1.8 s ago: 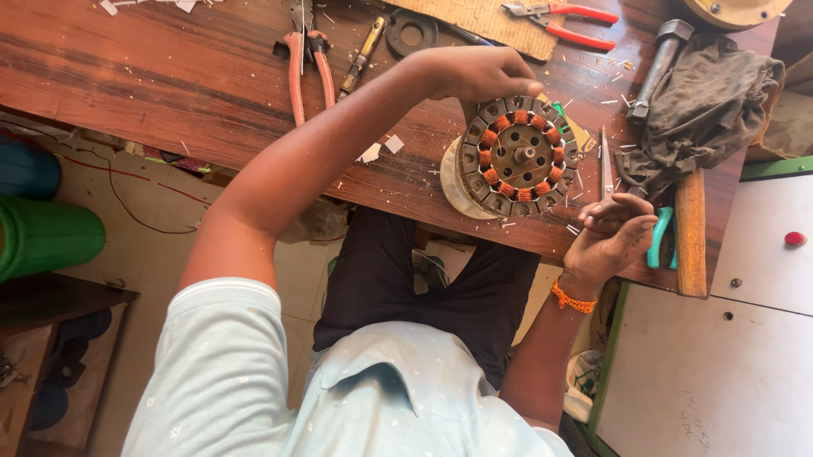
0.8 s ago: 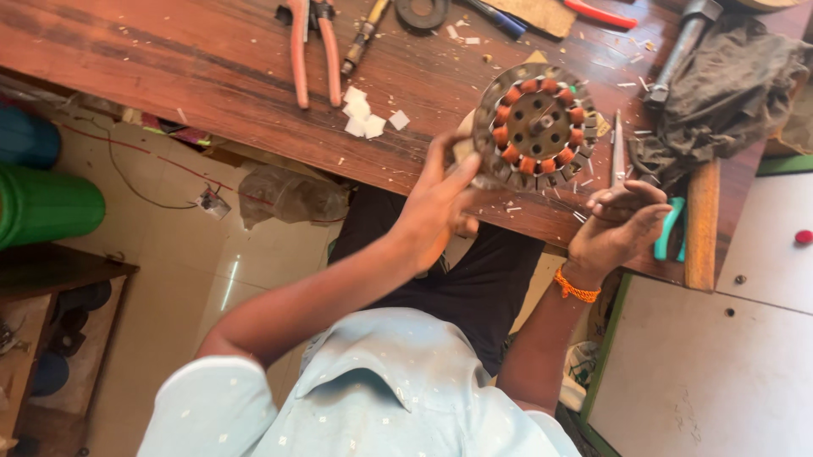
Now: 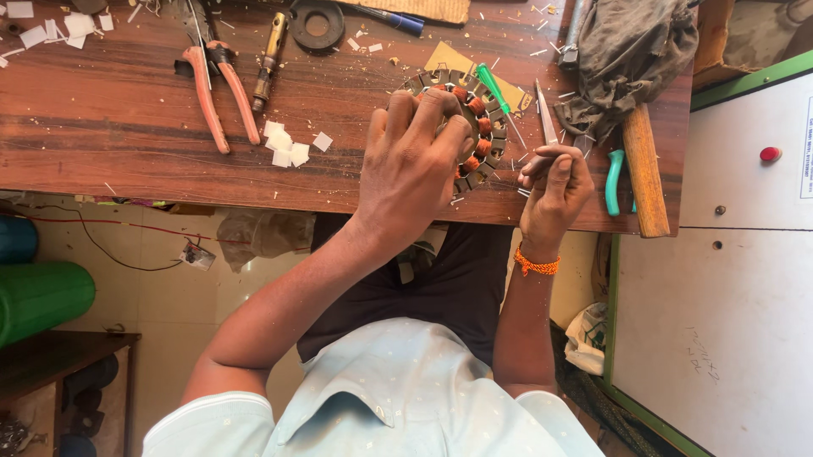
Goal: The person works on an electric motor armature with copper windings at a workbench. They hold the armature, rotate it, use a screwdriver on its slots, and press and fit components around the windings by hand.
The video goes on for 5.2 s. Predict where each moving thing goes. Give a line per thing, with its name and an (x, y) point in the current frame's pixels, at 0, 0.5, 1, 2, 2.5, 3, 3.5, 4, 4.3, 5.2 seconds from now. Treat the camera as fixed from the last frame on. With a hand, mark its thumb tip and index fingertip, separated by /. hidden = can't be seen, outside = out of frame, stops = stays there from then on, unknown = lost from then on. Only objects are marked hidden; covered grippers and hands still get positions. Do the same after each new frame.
round motor armature with copper windings: (450, 131) (446, 131) (444, 134) (437, 136) (430, 130) stops
left hand: (460, 144)/(457, 134) (465, 148)/(470, 127) (446, 139)/(464, 117) (436, 147)/(457, 144) (433, 138)/(453, 142) (431, 151)/(468, 142) (440, 142)/(457, 136) (424, 190)/(461, 131) (439, 166)/(476, 134) (439, 148)/(447, 105)
right hand: (571, 153)/(543, 150) (578, 156)/(552, 150) (511, 138)/(513, 129) (555, 148)/(525, 135) (579, 160)/(533, 143) (550, 131)/(531, 135) (569, 138)/(538, 134) (575, 139)/(542, 134) (572, 142)/(538, 135) (573, 146)/(536, 137)

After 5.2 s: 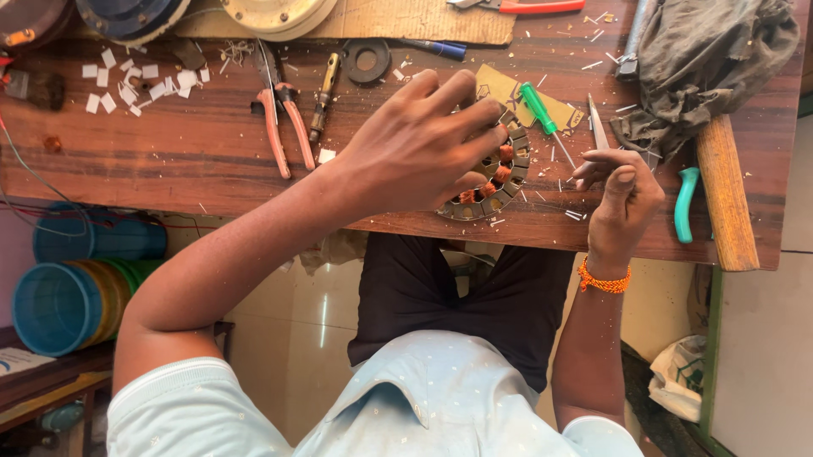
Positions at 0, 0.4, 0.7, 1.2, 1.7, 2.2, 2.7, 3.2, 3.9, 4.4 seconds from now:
left hand: (474, 175)/(481, 134) (477, 162)/(499, 134) (476, 154)/(481, 136) (481, 169)/(490, 143) (480, 187)/(480, 158) (496, 161)/(487, 160) (499, 162)/(474, 161) (497, 180)/(466, 163) (474, 136)/(444, 144) unknown
right hand: (628, 169)/(591, 157) (630, 160)/(596, 152) (548, 153)/(542, 143) (549, 187)/(511, 150) (538, 179)/(521, 146) (539, 182)/(510, 153) (530, 183)/(506, 142) (520, 183)/(495, 135) (531, 184)/(503, 133) (526, 187)/(526, 126)

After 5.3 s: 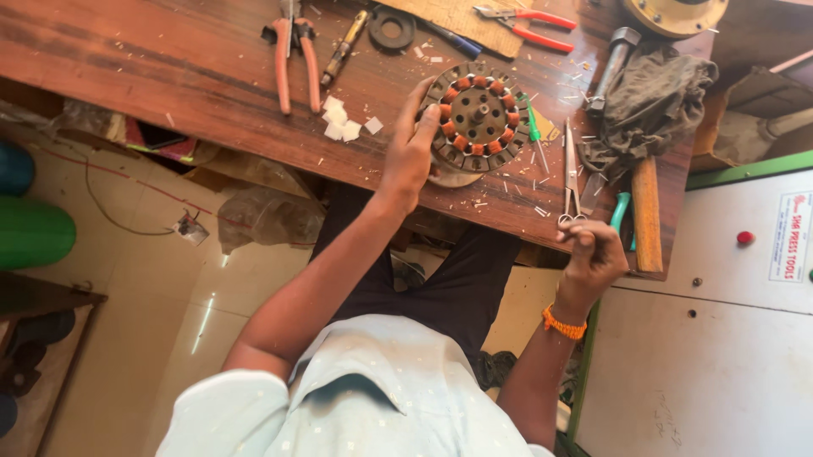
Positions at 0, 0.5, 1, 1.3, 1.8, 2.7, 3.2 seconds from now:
round motor armature with copper windings: (478, 116) (446, 111) (456, 113) (451, 114) (452, 113) (449, 115) (442, 122)
left hand: (439, 88)/(441, 60) (491, 78)/(514, 83) unknown
right hand: (585, 230)/(575, 232) (552, 311)/(542, 314) (548, 159)/(548, 159) (485, 120)/(480, 107) (529, 129)/(526, 128) (488, 118)/(486, 114) (451, 148)/(462, 143)

